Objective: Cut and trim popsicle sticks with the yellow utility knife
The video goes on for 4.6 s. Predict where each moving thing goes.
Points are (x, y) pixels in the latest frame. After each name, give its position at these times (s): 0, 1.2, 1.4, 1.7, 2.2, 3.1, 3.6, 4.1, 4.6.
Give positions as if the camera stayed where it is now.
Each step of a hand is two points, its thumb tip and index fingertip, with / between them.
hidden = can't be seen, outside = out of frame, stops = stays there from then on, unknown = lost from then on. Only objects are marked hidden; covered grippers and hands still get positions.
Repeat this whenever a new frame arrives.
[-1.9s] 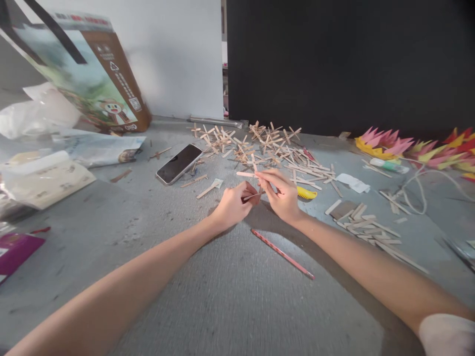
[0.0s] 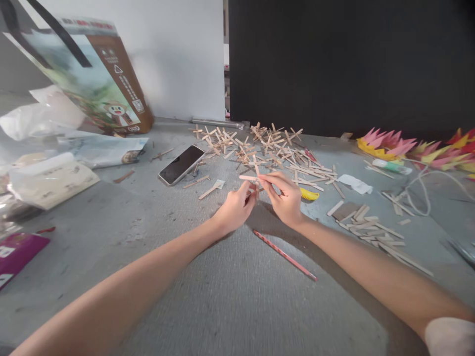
left hand: (254, 195)/(257, 194) (254, 191)/(254, 193) (254, 191)/(254, 192) (253, 191)/(253, 192) (250, 188)/(252, 191) (253, 188)/(251, 176) (257, 184)/(252, 176) (256, 183)/(248, 179) (255, 182)/(245, 181)

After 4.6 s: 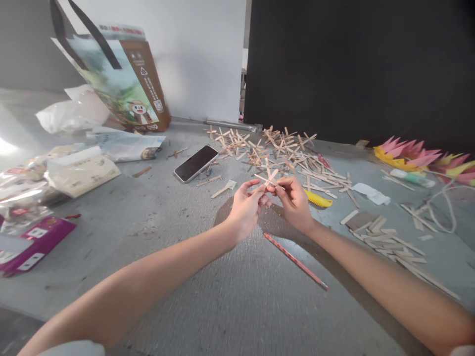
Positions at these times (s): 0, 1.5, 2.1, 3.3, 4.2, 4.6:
left hand: (269, 184)/(259, 182) (271, 183)/(270, 198) (269, 189)/(263, 198) (271, 193)/(266, 207) (269, 190)/(267, 203) (268, 190)/(268, 202)
right hand: (278, 188)/(277, 187) (278, 189)/(277, 191) (274, 188)/(268, 185) (275, 202)/(278, 200) (278, 193)/(277, 189) (277, 192)/(273, 176)

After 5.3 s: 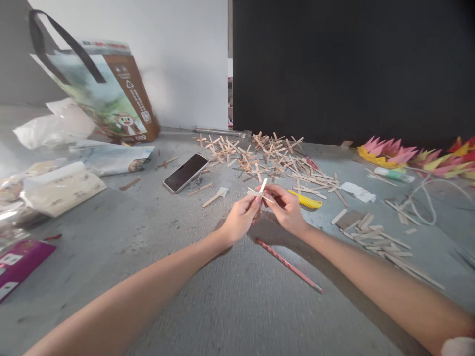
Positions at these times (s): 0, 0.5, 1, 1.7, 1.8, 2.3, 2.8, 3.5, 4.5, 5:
left hand: (262, 197)/(259, 211) (260, 195)/(258, 189) (257, 190)/(260, 192) (257, 191)/(261, 196) (255, 189)/(260, 197) (253, 192)/(256, 202) (259, 194)/(258, 196) (260, 190)/(257, 194) (256, 200)/(259, 194) (257, 202)/(261, 194)
right hand: (265, 196)/(258, 192) (264, 195)/(258, 192) (263, 197)/(263, 182) (261, 198)/(257, 184) (260, 199)/(256, 185) (262, 198)/(256, 188) (261, 198)/(255, 188) (263, 197)/(260, 194) (268, 206)/(265, 200) (269, 212)/(266, 208)

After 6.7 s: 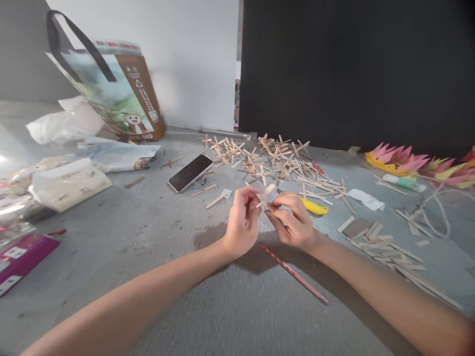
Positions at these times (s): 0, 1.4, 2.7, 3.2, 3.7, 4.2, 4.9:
right hand: (271, 214)/(267, 217) (266, 202)/(265, 198) (265, 201)/(259, 196) (267, 201)/(258, 196) (266, 201)/(258, 197) (265, 199)/(261, 196) (263, 199)/(264, 203)

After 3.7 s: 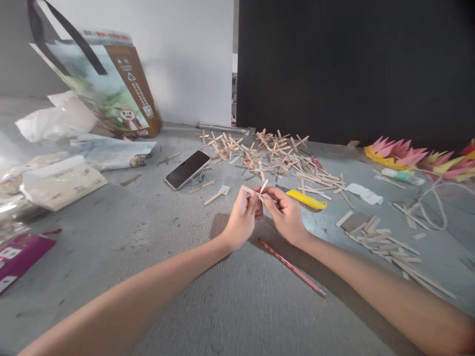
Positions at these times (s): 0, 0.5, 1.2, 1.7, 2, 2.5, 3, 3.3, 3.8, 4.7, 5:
interlocked popsicle stick cross: (258, 193) (258, 191) (256, 193) (261, 187) (260, 187) (258, 183) (259, 183) (252, 178) (256, 167) hidden hidden
left hand: (259, 192)/(261, 197) (261, 194)/(259, 191) (261, 200)/(254, 193) (259, 198)/(258, 209) (260, 197)/(260, 207) (259, 190)/(258, 202) (249, 188)/(252, 200) (250, 192)/(249, 203) (252, 194)/(252, 204) (259, 201)/(262, 214) (262, 204)/(264, 218)
right hand: (264, 197)/(256, 193) (263, 195)/(259, 192) (262, 195)/(262, 199) (267, 190)/(268, 195) (267, 189)/(266, 194) (270, 190)/(268, 189) (266, 190)/(266, 195) (256, 184)/(257, 189) (265, 176)/(268, 186) (373, 233)/(378, 237) (383, 234)/(382, 237)

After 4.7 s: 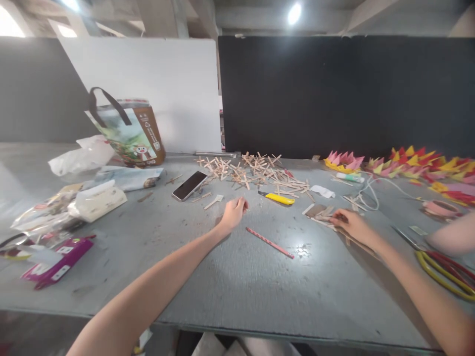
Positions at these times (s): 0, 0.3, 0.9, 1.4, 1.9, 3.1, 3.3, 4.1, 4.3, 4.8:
red patterned pencil: (269, 242) (269, 242) (269, 242) (269, 242) (269, 242) (269, 242) (269, 242) (269, 242) (273, 242) (286, 212)
small bunch of loose popsicle sticks: (332, 221) (327, 219) (256, 201) (255, 204) (255, 202) (262, 203) stops
left hand: (244, 200)/(247, 210) (246, 202)/(248, 212) (244, 199)/(249, 202) (248, 200)/(249, 203) (249, 202)/(249, 201) (249, 207)/(253, 208) (252, 211)/(256, 213) (253, 217)/(258, 212) (253, 218)/(258, 212) (256, 221)/(261, 211)
right hand: (328, 217)/(334, 220) (334, 216)/(335, 219) (261, 203)/(264, 206) (263, 202)/(257, 203) (263, 202)/(259, 201) (273, 198)/(275, 195) (272, 198)/(274, 196) (261, 239)/(253, 240) (266, 234)/(259, 241) (268, 201)/(265, 211)

